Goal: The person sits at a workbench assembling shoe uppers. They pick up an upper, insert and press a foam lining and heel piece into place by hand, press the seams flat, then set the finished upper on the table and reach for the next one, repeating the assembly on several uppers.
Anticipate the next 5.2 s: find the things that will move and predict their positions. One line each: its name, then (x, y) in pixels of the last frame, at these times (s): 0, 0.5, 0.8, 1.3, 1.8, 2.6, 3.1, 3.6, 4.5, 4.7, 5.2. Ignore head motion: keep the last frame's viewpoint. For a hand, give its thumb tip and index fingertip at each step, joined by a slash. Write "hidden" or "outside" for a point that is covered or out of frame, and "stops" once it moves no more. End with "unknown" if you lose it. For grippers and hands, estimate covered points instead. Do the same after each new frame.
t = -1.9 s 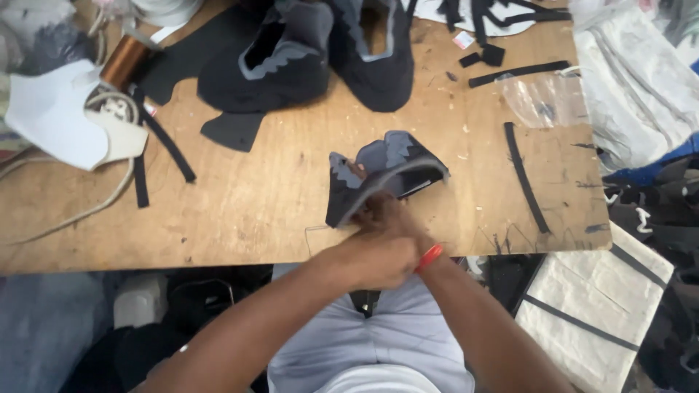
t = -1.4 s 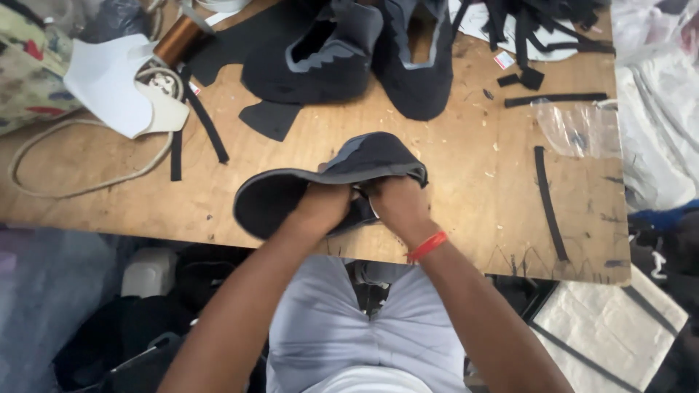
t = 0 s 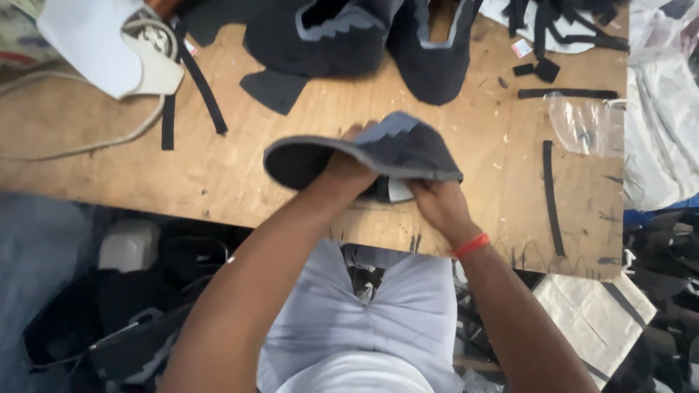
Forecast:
black shoe upper with grey trim: (371, 155) (370, 188) (374, 175) (364, 171) (393, 163) (412, 163) (407, 165) (408, 163) (416, 167) stops
left hand: (392, 149)/(392, 136) (367, 209)/(373, 175) (370, 196)/(379, 164) (373, 222)/(379, 198) (392, 188)/(370, 135) (360, 163)/(366, 147) (367, 188)/(365, 174) (371, 198)/(369, 183) (399, 225)/(389, 173) (409, 239)/(394, 177) (399, 272)/(397, 223)
right hand: (407, 179)/(406, 168) (379, 228)/(389, 203) (382, 228)/(386, 201) (385, 204)/(380, 180) (391, 256)/(379, 254) (363, 177)/(378, 130) (392, 152)/(398, 133) (407, 159)/(399, 135) (418, 218)/(394, 195) (420, 226)/(395, 215) (377, 213)/(367, 186)

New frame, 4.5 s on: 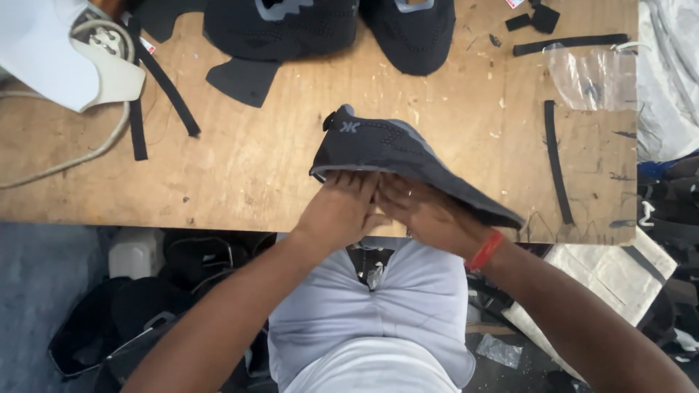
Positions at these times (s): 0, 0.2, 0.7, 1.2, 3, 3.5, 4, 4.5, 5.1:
black shoe upper with grey trim: (399, 160) (396, 161) (399, 165) (301, 253) hidden hidden hidden hidden hidden
black shoe upper with grey trim: (413, 27) (413, 27) (413, 27) (413, 27) hidden (405, 282) (448, 308) (319, 102) (389, 128)
left hand: (387, 222)/(372, 169) (398, 235)/(378, 173) (388, 270)/(384, 220) (285, 212)/(294, 188) unknown
right hand: (406, 212)/(379, 191) (409, 220)/(383, 210) (364, 211)/(351, 185) (343, 217)/(338, 211) unknown

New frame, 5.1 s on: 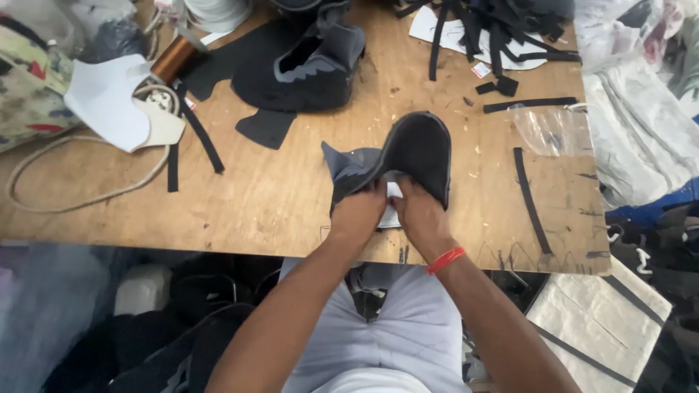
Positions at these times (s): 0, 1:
black shoe upper with grey trim: (393, 166) (390, 141)
left hand: (373, 198)/(374, 187) (396, 209)/(387, 186)
right hand: (394, 199)/(398, 181) (377, 169)/(371, 144)

